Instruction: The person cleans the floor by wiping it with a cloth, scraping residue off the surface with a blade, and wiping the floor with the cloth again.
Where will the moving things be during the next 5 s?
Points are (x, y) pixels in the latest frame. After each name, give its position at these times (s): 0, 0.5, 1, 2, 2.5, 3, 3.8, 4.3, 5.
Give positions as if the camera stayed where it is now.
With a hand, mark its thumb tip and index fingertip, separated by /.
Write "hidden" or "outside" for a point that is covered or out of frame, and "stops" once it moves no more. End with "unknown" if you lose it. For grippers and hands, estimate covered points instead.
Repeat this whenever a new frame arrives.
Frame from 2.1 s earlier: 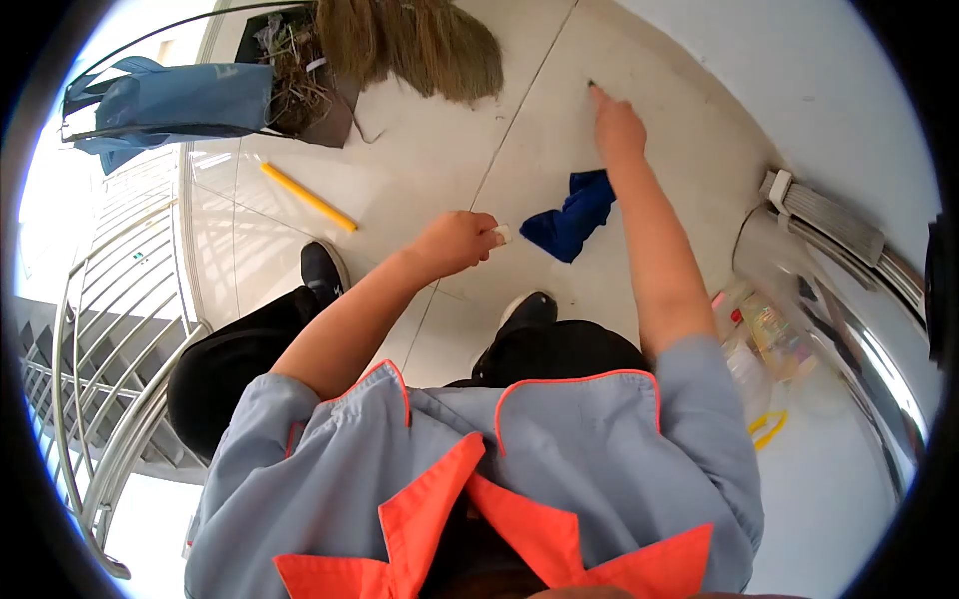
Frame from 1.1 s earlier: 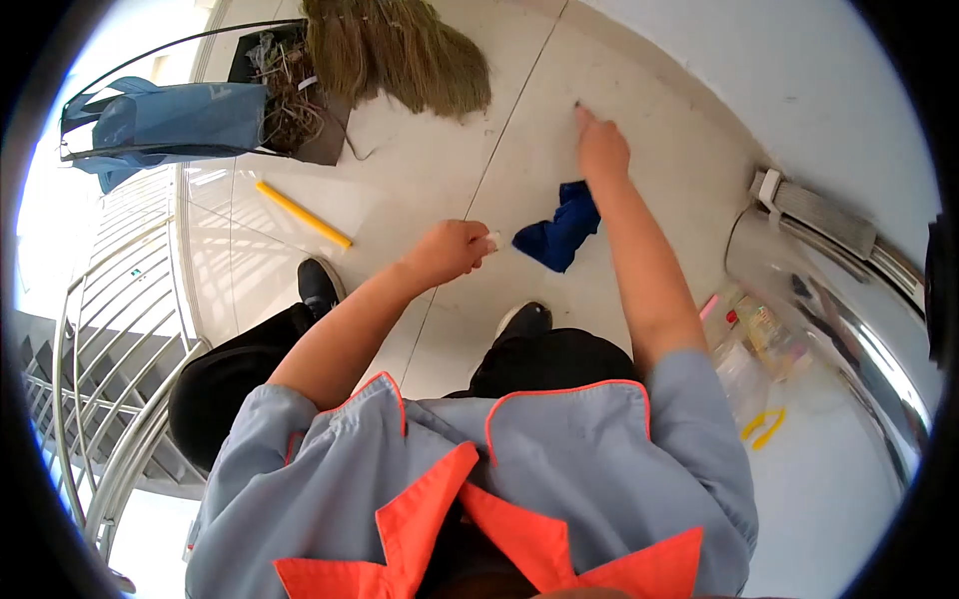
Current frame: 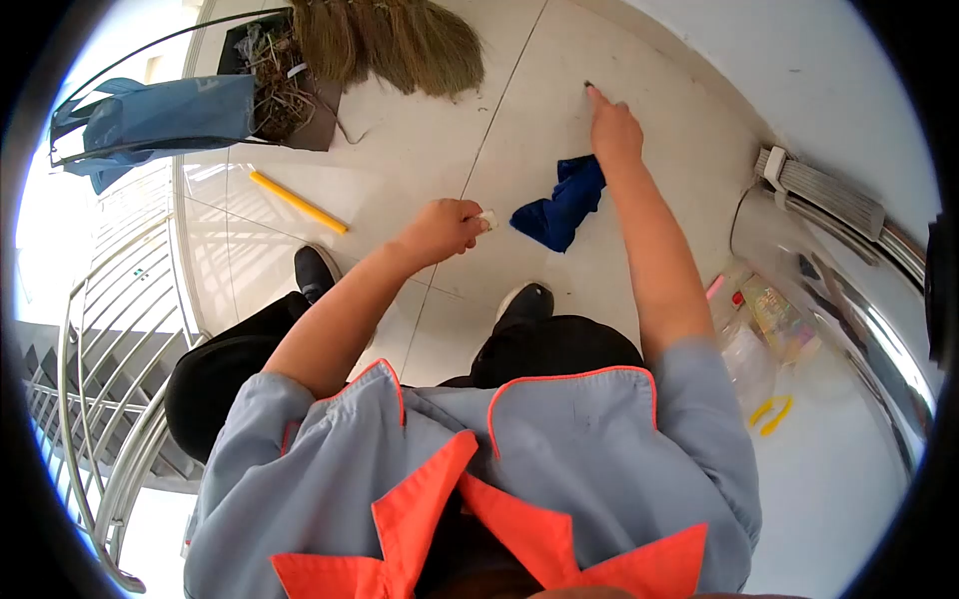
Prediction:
small metal scraper blade: (589, 87) (584, 102) (564, 89) (505, 128) (481, 111) (482, 120) (499, 139) (499, 170) (499, 197)
small white crumpled wad: (487, 219) (492, 218) (484, 209) (475, 218) (467, 221) (466, 218) (438, 210) (439, 165) hidden
left hand: (488, 226)/(478, 236) (488, 222)/(480, 233) (481, 213)/(474, 226) (472, 221)/(463, 232) (465, 227)/(456, 238) (462, 220)/(456, 230) (440, 212)/(446, 214) (473, 171)/(463, 164) (486, 178)/(487, 177)
right hand: (602, 114)/(596, 95) (595, 120)/(586, 104) (579, 109)/(569, 92) (524, 150)/(510, 132) (500, 135)/(496, 116) (493, 135)/(493, 120) (527, 169)/(512, 145) (526, 191)/(515, 158) (516, 222)/(502, 195)

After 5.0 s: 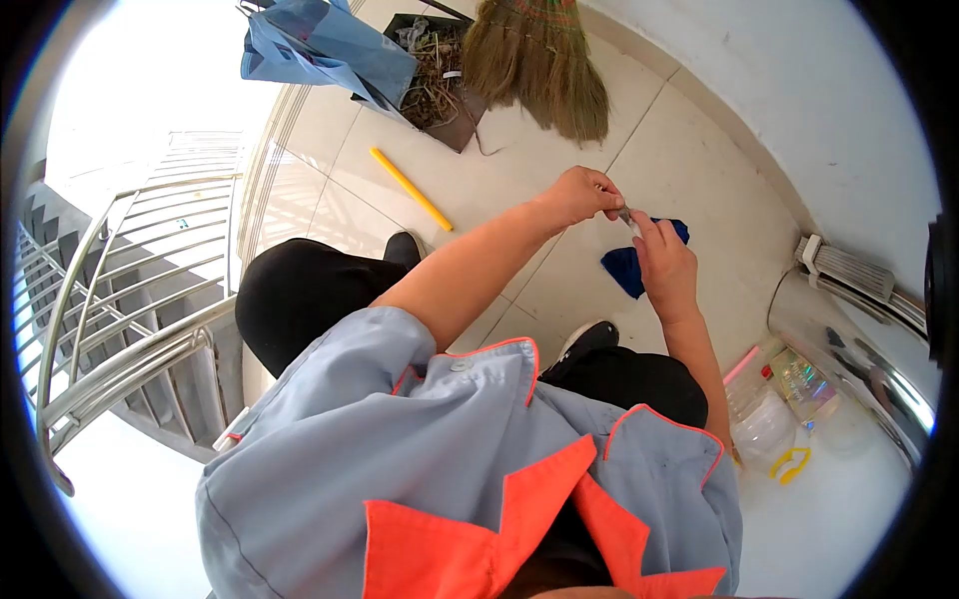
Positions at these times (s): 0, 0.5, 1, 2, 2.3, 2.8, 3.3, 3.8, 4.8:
small metal scraper blade: (629, 220) (680, 217) (634, 227) (625, 200) (625, 198) (615, 207) (618, 190) (667, 196) (672, 223)
left hand: (620, 203)/(618, 205) (455, 73)/(429, 69) (453, 90)/(449, 96) (491, 110)/(489, 117) (490, 111)/(491, 120) (494, 106)/(493, 114) (508, 124)/(504, 129) (526, 132)/(521, 138) (606, 202)/(614, 188)
right hand: (640, 241)/(638, 215) (681, 236)/(687, 214) (643, 246)/(644, 229) (637, 217)/(632, 202) (638, 219)/(634, 201) (629, 224)/(625, 208) (632, 211)/(628, 192) (670, 206)/(671, 191) (680, 242)/(678, 230)

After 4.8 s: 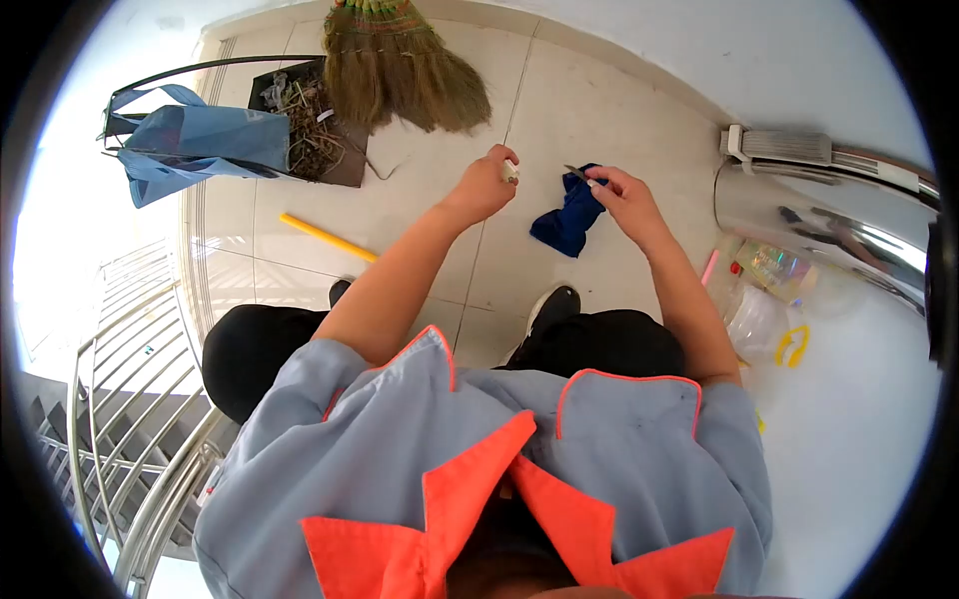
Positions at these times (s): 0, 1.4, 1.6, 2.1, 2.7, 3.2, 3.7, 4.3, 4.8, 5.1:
small metal scraper blade: (580, 175) (573, 143) (577, 160) (584, 155) (585, 156) (605, 127) (615, 121) (608, 121) (597, 111) (617, 88)
small white crumpled wad: (509, 171) (489, 186) (492, 182) (491, 185) (493, 185) (494, 189) stops
left hand: (509, 182)/(512, 165) (494, 197)/(491, 184) (496, 192)/(493, 178) (495, 198)/(495, 184) (498, 196)/(495, 183) (499, 201)/(498, 187) stops
right hand: (594, 191)/(589, 179) (584, 162)/(580, 150) (587, 169)/(584, 159) (592, 164)/(590, 155) (593, 167)/(590, 157) (610, 138)/(609, 138) (620, 133)/(618, 127) (612, 130)/(610, 126) (605, 125)/(602, 121) (621, 95)/(617, 93)

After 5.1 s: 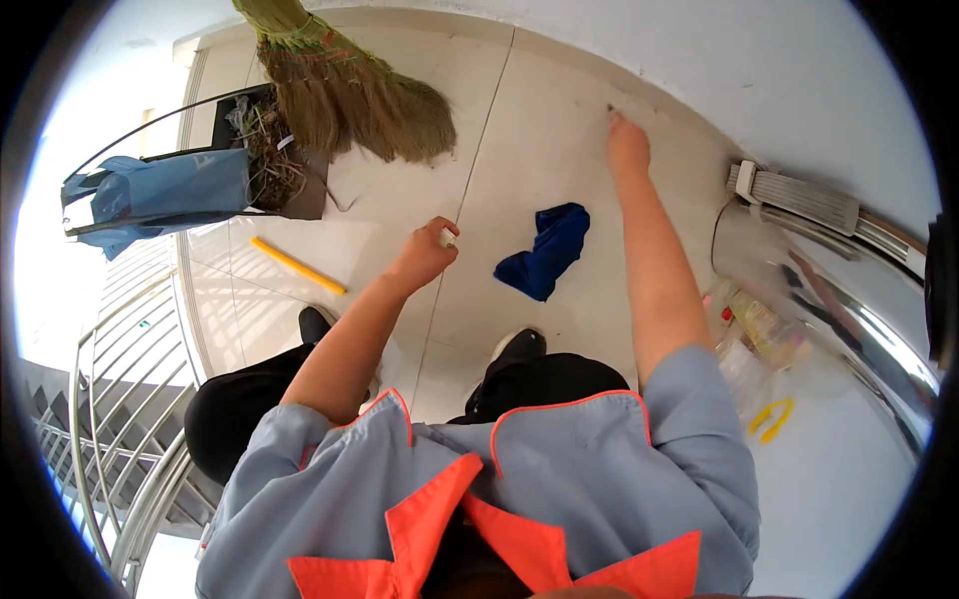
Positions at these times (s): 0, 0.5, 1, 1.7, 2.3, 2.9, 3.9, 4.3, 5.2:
small metal scraper blade: (611, 109) (617, 127) (625, 119) (586, 96) (555, 84) (559, 78) (540, 100) (532, 115) (480, 131)
right hand: (614, 119)/(612, 115) (621, 139)/(624, 137) (627, 134)/(622, 121) (587, 108)/(588, 103) (562, 97)/(563, 101) (564, 89)/(563, 94) (548, 125)/(545, 114) (543, 130)/(540, 124) (498, 150)/(492, 134)

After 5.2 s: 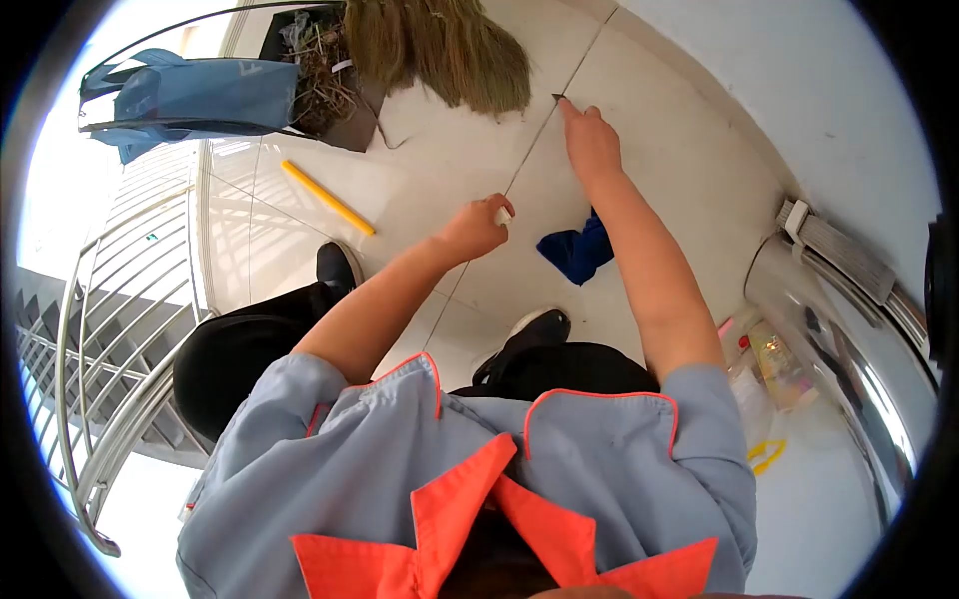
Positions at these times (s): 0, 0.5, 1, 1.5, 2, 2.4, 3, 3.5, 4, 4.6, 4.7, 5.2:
small metal scraper blade: (559, 97) (552, 100) (547, 102) (567, 88) (584, 120) (581, 129) (639, 122) (601, 171) (620, 152) (592, 136) (581, 137) (587, 180)
right hand: (574, 122)/(569, 104) (564, 123)/(559, 107) (559, 112)/(558, 102) (579, 112)/(576, 93) (594, 142)/(592, 125) (595, 145)/(595, 133) (643, 140)/(643, 124) (608, 194)/(609, 174) (627, 177)/(627, 159) (606, 152)/(605, 143) (589, 158)/(590, 153) (597, 206)/(595, 186)

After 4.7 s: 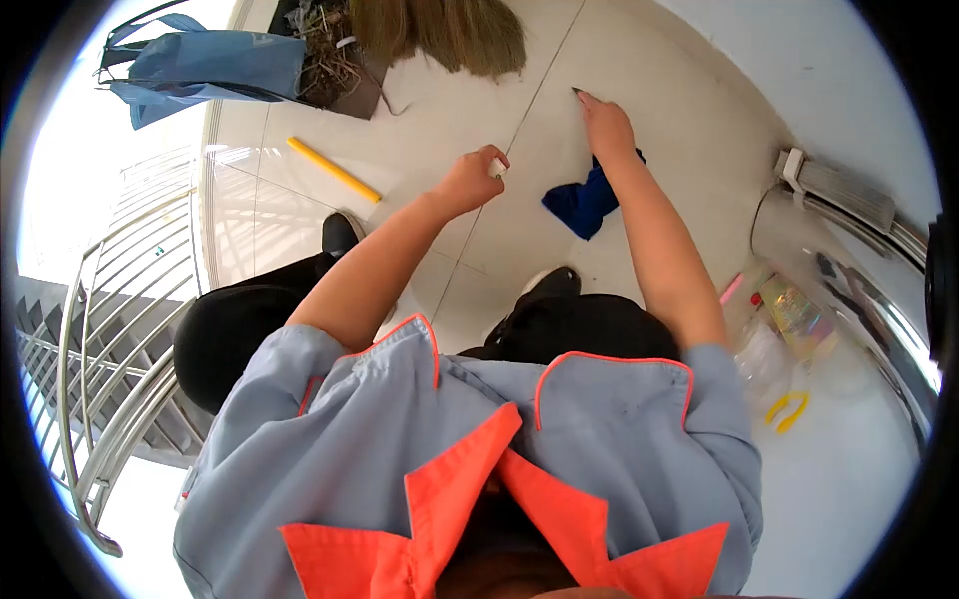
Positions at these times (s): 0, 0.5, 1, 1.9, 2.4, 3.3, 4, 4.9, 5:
small metal scraper blade: (577, 91) (586, 132) (603, 114) (619, 67) (632, 71) (654, 47) (636, 55) (654, 44) (607, 39)
right hand: (586, 109)/(586, 107) (598, 156)/(594, 138) (608, 133)/(609, 120) (631, 88)/(626, 84) (640, 81)/(640, 83) (654, 58)/(654, 53) (642, 64)/(640, 66) (652, 48)/(649, 54) (610, 45)/(612, 49)

